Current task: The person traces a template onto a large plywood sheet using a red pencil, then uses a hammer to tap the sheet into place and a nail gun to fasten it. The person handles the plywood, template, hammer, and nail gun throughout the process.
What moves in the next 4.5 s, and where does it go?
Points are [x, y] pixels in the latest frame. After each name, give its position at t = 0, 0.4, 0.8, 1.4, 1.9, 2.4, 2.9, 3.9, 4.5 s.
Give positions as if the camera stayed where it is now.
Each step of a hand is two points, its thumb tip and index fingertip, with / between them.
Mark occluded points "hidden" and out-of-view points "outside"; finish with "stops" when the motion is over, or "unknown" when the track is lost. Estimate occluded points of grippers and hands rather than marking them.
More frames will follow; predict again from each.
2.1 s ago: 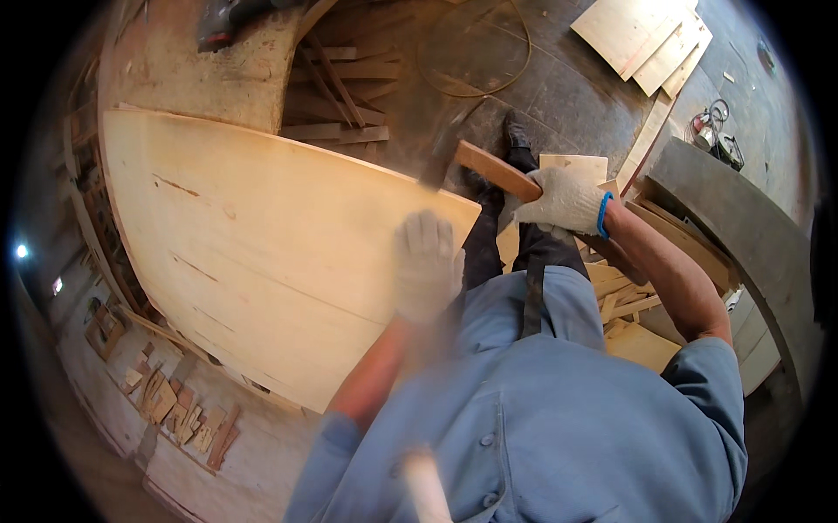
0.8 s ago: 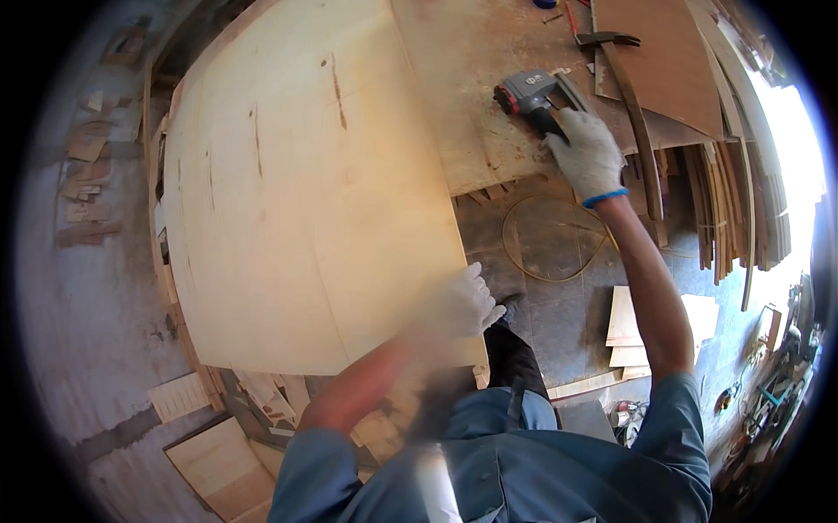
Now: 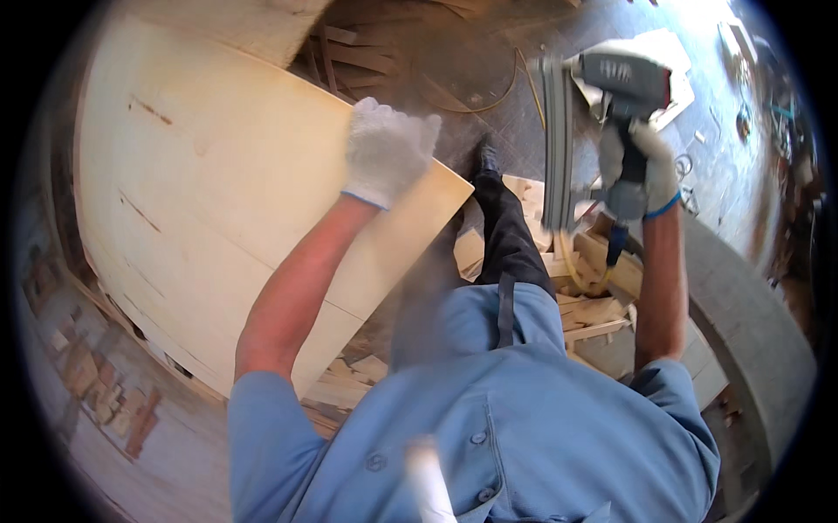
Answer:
grey pneumatic nail gun: [609, 131] [472, 264] [433, 267] [423, 321] [371, 344] [363, 355] [329, 386] [335, 394] [330, 405]
left hand: [436, 123]/[412, 140] [426, 120]/[394, 140] [414, 105]/[380, 125] [335, 342]/[325, 334] [304, 354]/[296, 350] [310, 359]/[300, 361] [283, 396]/[271, 399] [289, 393]/[273, 392] [271, 406]/[260, 399]
right hand: [630, 126]/[607, 135] [498, 247]/[467, 252] [457, 249]/[433, 256] [448, 305]/[423, 306] [389, 329]/[368, 337] [381, 340]/[363, 346] [345, 375]/[328, 378] [352, 387]/[337, 386] [341, 396]/[329, 398]

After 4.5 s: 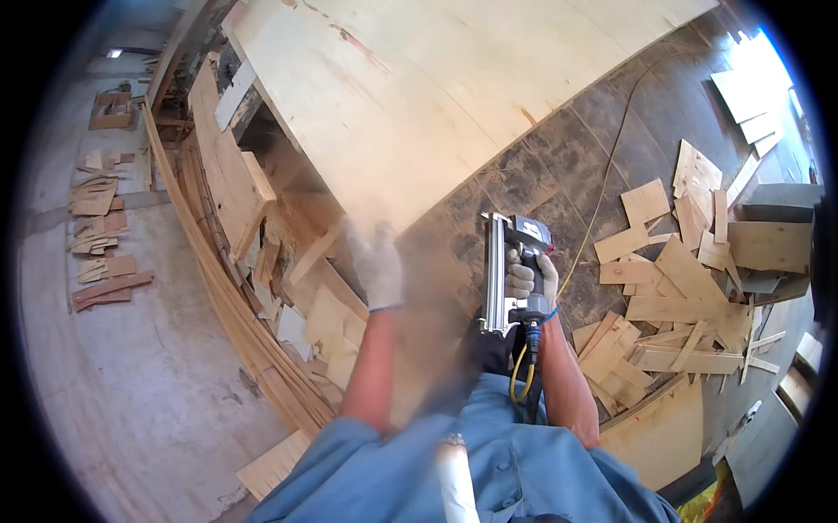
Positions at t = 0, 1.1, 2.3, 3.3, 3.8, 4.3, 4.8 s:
large plywood sheet: [432, 59] [432, 59] [432, 59] outside outside [469, 4] [459, 6]
grey pneumatic nail gun: [513, 268] [688, 286] hidden hidden hidden hidden hidden
left hand: [382, 222]/[356, 216] [378, 247]/[392, 251] [639, 81]/[641, 88] [614, 77]/[604, 71] [625, 30]/[619, 27] [497, 172]/[490, 165] [659, 149]/[647, 152]
right hand: [543, 254]/[516, 254] [684, 305]/[687, 308] [747, 50]/[747, 54] outside outside [679, 62]/[677, 66] [663, 30]/[657, 41]

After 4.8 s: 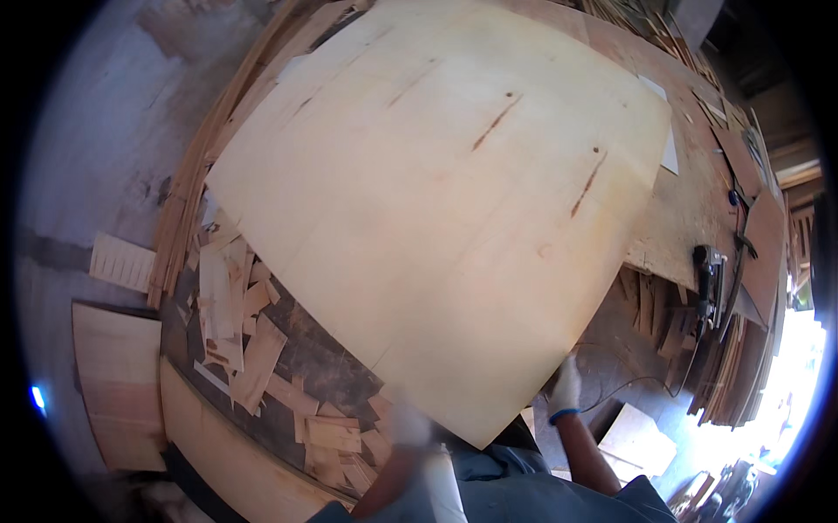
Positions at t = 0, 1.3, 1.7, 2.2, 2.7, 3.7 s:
large plywood sheet: [445, 183] [420, 190] [429, 183] [420, 167] [439, 201] [421, 164]
left hand: [407, 393]/[417, 385] [357, 389]/[349, 386] [351, 393]/[340, 389] [283, 341]/[275, 333] [232, 295]/[235, 295] [277, 309]/[267, 307]
right hand: [564, 358]/[553, 355] [561, 345]/[552, 335] [627, 325]/[625, 323] [570, 348]/[557, 340] [499, 348]/[490, 344] [568, 379]/[582, 384]

